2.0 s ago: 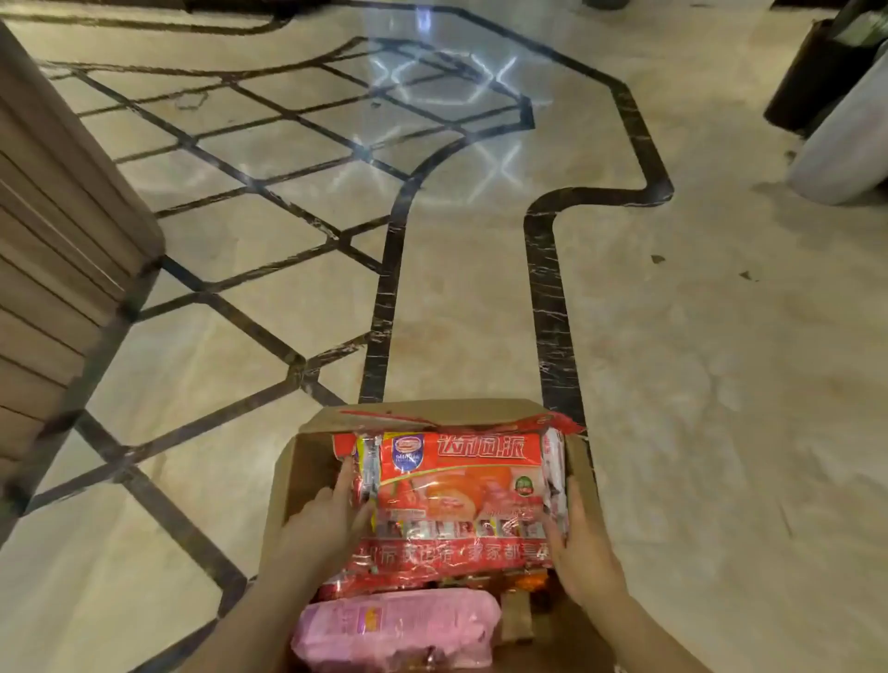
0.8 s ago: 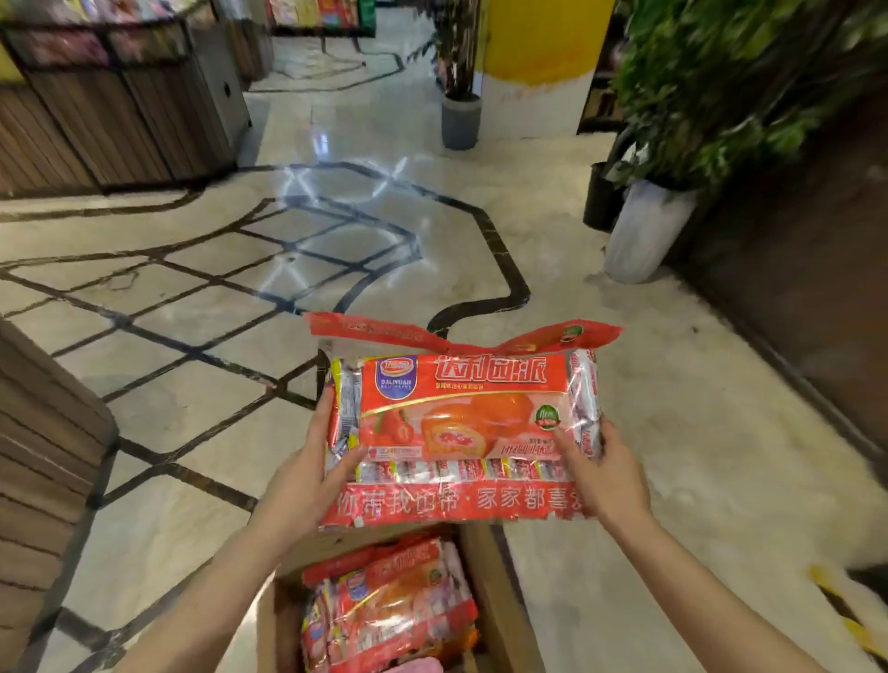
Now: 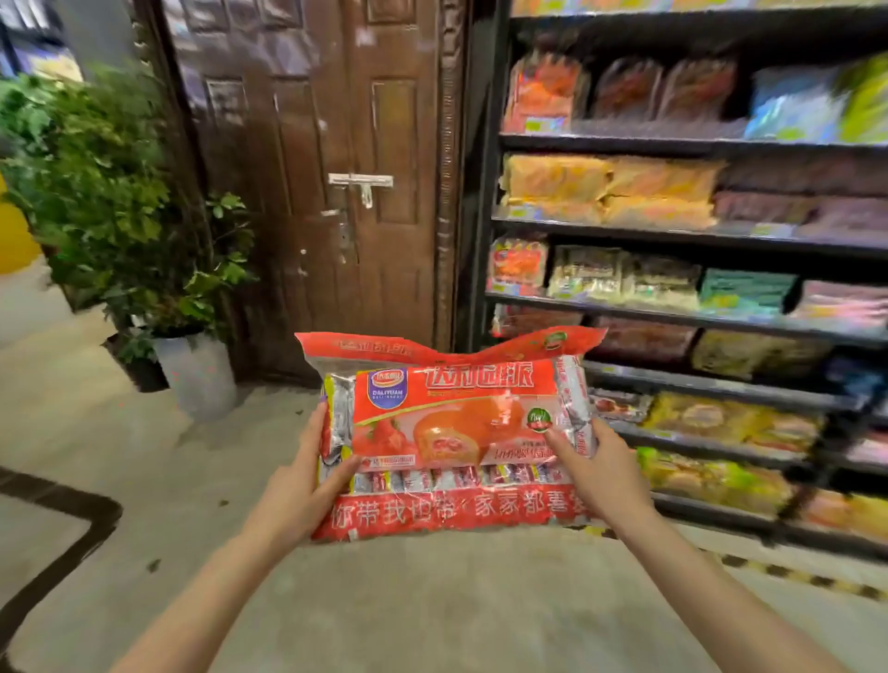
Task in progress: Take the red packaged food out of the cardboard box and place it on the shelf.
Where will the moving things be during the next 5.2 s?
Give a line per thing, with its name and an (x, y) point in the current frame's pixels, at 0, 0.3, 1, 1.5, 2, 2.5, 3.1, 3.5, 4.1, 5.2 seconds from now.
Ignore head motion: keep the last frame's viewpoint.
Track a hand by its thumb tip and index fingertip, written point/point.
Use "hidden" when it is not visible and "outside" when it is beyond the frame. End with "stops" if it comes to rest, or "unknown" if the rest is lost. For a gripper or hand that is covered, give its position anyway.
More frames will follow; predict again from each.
large red Daliyuan pie pack: (455, 433) (570, 375) (585, 294) (568, 285) (556, 320) (554, 323) (542, 328) (536, 331) (536, 333) (544, 306)
left hand: (358, 453)/(325, 396) (497, 376)/(467, 332) (536, 288)/(516, 262) (528, 280)/(512, 259) (519, 324)/(510, 301) (521, 344)/(509, 316) (507, 338)/(495, 315) (504, 345)/(491, 320) (508, 338)/(501, 327) (441, 302)/(435, 301)
right hand: (547, 428)/(564, 423) (656, 377)/(668, 379) (640, 296)/(649, 301) (610, 288)/(618, 291) (592, 326)/(600, 323) (585, 343)/(604, 332) (571, 348)/(586, 336) (565, 348)/(584, 333) (565, 347)/(575, 334) (473, 292)/(467, 288)

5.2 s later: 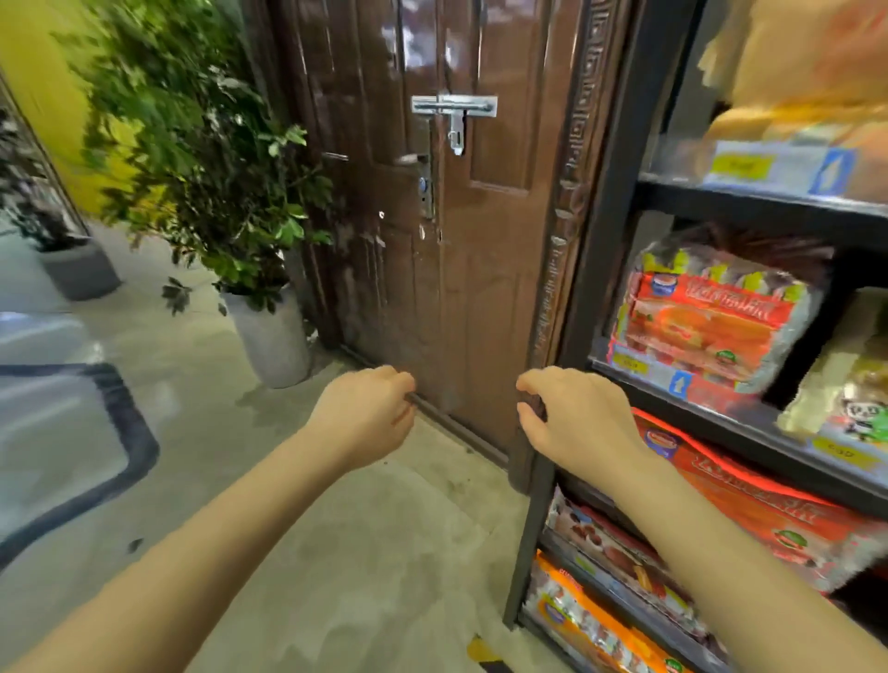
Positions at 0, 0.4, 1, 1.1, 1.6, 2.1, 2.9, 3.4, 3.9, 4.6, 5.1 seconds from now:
left hand: (419, 395)/(416, 381) (81, 418)/(100, 359) unknown
right hand: (514, 392)/(510, 370) (387, 362)/(378, 336) unknown

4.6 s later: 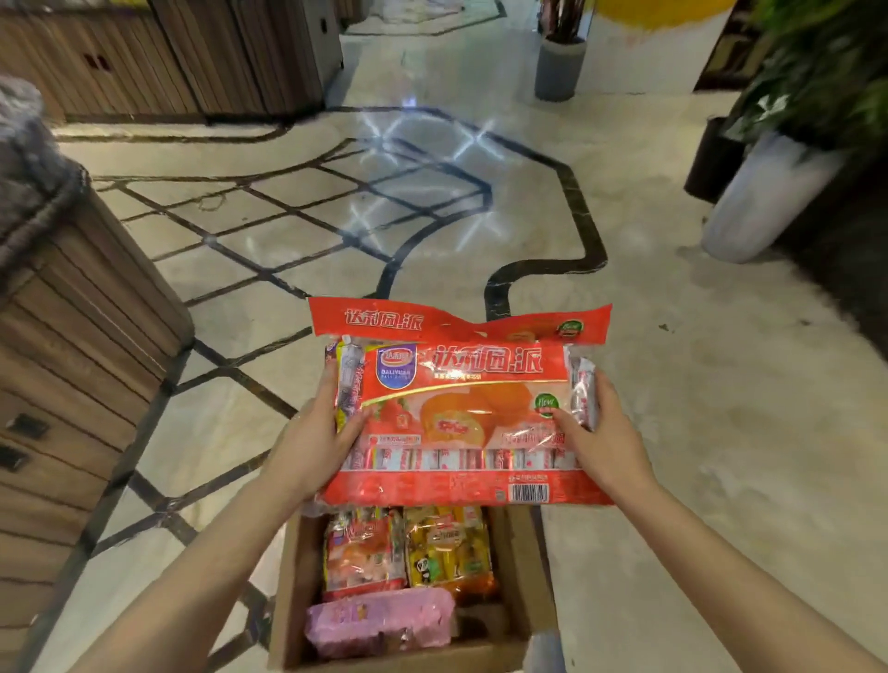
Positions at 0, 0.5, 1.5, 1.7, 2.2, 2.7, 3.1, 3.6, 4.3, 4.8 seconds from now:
large red Daliyuan pie pack: (461, 409) (857, 425) hidden hidden hidden hidden hidden hidden hidden hidden
left hand: (377, 406)/(338, 344) (855, 351)/(788, 162) unknown
right hand: (553, 403)/(588, 364) outside unknown

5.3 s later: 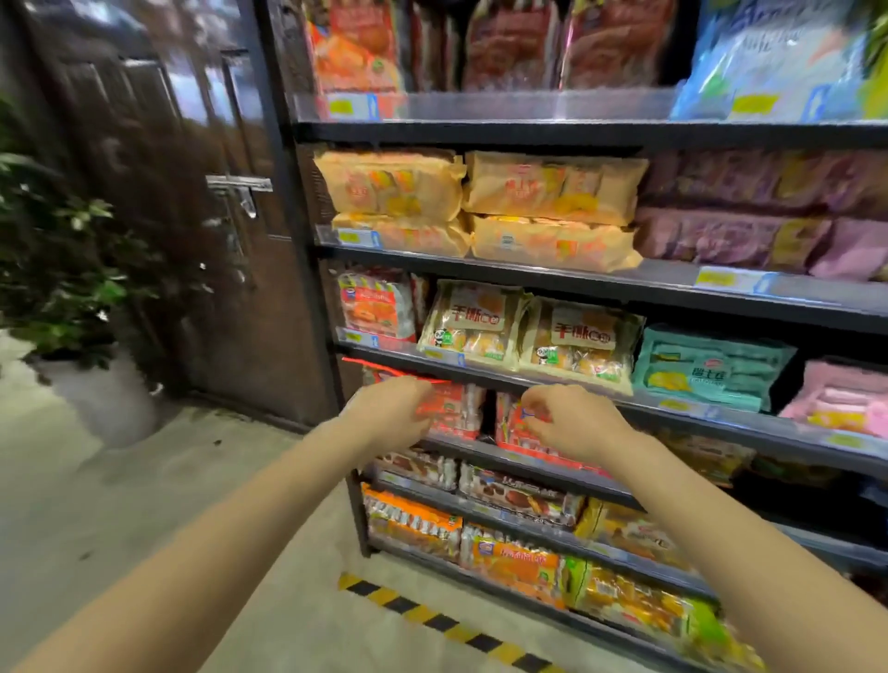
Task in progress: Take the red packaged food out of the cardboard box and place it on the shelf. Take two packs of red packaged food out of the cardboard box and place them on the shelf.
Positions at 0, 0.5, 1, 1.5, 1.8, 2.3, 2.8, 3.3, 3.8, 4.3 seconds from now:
left hand: (435, 410)/(435, 386) outside/(10, 640) unknown
right hand: (526, 413)/(519, 404) (198, 596)/(196, 559) unknown

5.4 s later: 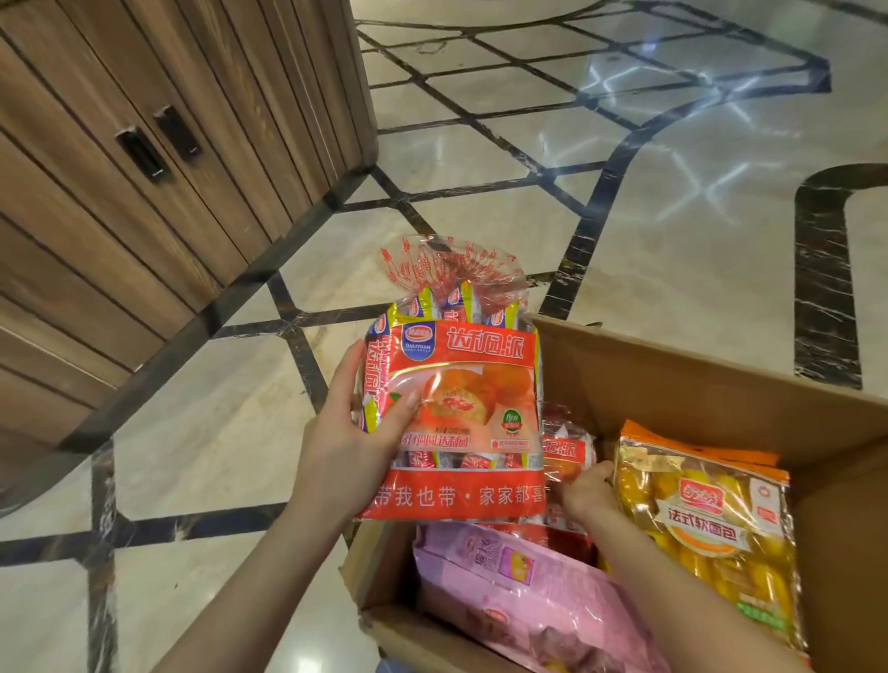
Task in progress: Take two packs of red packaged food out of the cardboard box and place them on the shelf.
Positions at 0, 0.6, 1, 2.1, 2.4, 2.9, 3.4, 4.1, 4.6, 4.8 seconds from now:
right hand: (552, 475)/(604, 465) (545, 494)/(580, 475) (521, 478)/(576, 450) unknown

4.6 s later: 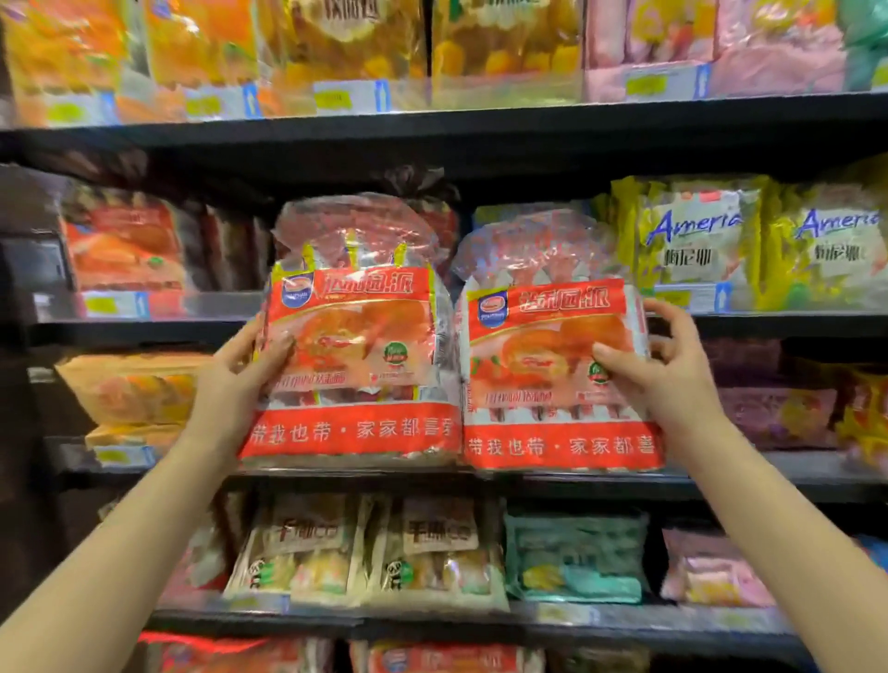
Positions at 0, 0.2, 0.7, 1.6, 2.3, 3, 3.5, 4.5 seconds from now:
small red pie bag with yellow-edged wrappers: (358, 347) (323, 269) (273, 198) (237, 219) (265, 224) (243, 192) (249, 208) (268, 244)
small red pie bag with white wrappers: (552, 354) (515, 278) (458, 183) (414, 233) (415, 244) (428, 242) stops
left hand: (302, 339)/(297, 315) (266, 261)/(267, 248) (211, 196)/(201, 170) (175, 226)/(166, 202) (206, 227)/(194, 196) (183, 190)/(148, 148) (225, 261)/(203, 228) (238, 279)/(201, 260)
right hand: (586, 354)/(633, 305) (541, 275)/(582, 231) (469, 184)/(515, 147) (419, 227)/(443, 187) (389, 217)/(420, 168) (270, 198)/(314, 165) (265, 218)/(312, 175) (287, 244)/(337, 219)

